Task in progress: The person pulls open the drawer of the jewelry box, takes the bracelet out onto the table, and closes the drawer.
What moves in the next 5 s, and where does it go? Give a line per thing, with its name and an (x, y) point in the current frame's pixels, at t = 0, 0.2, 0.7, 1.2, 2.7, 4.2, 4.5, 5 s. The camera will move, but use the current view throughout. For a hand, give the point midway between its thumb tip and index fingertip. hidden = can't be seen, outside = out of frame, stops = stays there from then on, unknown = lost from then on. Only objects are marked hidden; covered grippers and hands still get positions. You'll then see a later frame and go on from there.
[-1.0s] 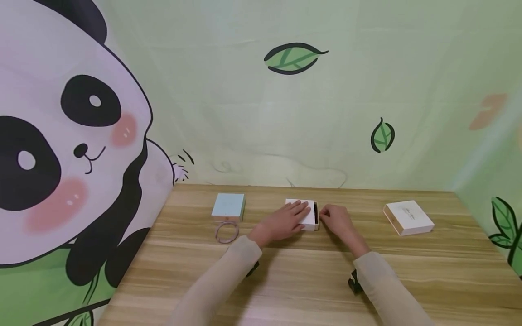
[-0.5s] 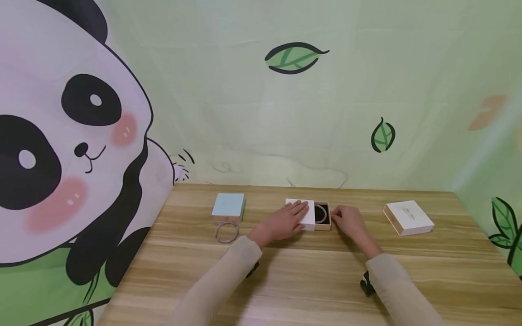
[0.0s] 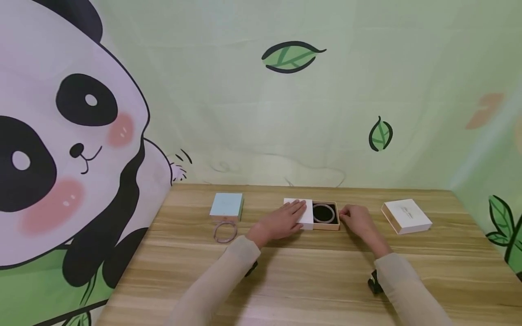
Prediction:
pale pink jewelry box with drawer: (310, 215) (310, 215) (310, 214) hidden (307, 214) (308, 205) stops
silver bangle bracelet: (323, 213) (323, 213) (323, 213) (321, 211) hidden (311, 239) stops
right hand: (331, 212) (331, 212) (328, 203) (309, 208) (306, 209) (300, 234) (295, 235) (294, 233)

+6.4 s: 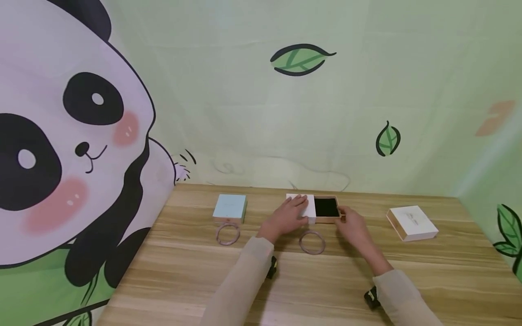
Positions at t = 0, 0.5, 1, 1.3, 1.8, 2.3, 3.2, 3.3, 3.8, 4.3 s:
pale pink jewelry box with drawer: (312, 208) (311, 208) (309, 208) (307, 208) (302, 207) (301, 207) (302, 204) (302, 204) (302, 200) (306, 202)
right hand: (329, 209) (328, 209) (325, 208) (321, 208) (309, 209) (313, 211) (322, 220) stops

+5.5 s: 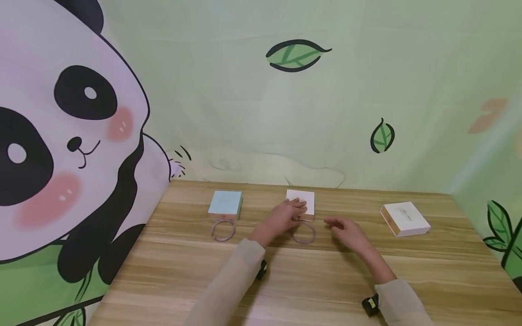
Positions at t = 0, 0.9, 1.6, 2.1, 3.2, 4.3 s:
silver bangle bracelet: (303, 233) (288, 230) stops
left hand: (298, 213) (291, 211) (264, 212) (277, 240) (338, 250) (386, 247)
right hand: (320, 219) (319, 219) (331, 225) (347, 238) (401, 243) (416, 244)

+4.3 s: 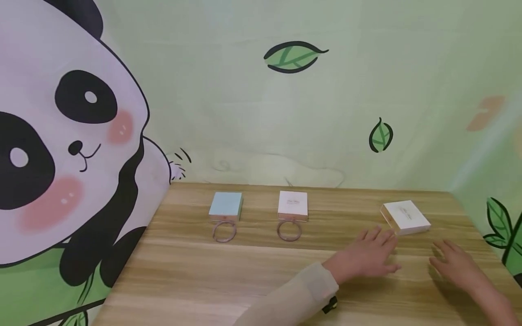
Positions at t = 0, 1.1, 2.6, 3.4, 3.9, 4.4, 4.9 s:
white jewelry box with drawer: (405, 217) (406, 216) (382, 222) (378, 218) (364, 215) (361, 215) (357, 214)
left hand: (387, 246) (399, 237) (374, 222) (381, 223) (362, 215) (357, 217) (353, 219)
right hand: (417, 243) (416, 240) (396, 233) (394, 233) (394, 235) stops

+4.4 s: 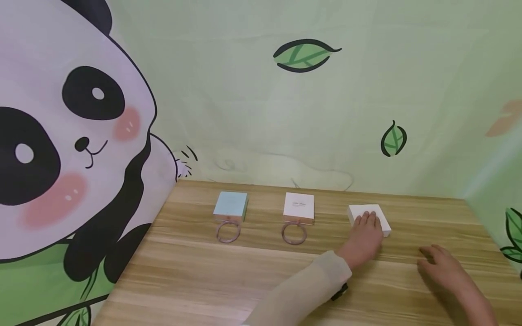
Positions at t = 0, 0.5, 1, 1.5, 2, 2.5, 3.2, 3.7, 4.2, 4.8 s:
white jewelry box with drawer: (369, 220) (365, 219) (363, 217) stops
left hand: (365, 222) (361, 224) (364, 218) (358, 215) (358, 215) (356, 214) (354, 218) (352, 215) (352, 215) (356, 219)
right hand: (405, 245) (403, 245) (404, 246) (404, 245) (404, 245) (404, 246) (403, 246) (404, 246) (401, 246) (381, 225)

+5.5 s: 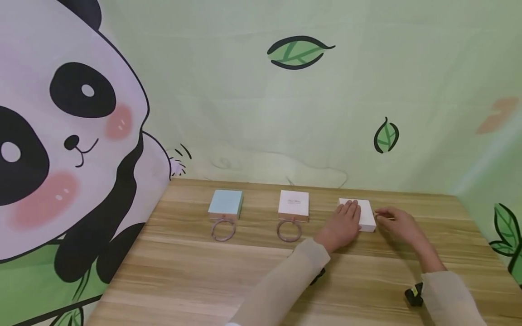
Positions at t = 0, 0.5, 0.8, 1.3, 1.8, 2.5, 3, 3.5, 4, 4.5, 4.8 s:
white jewelry box with drawer: (356, 214) (357, 215) (357, 215) (357, 215) (357, 214) (361, 215) (365, 215) (368, 215) stops

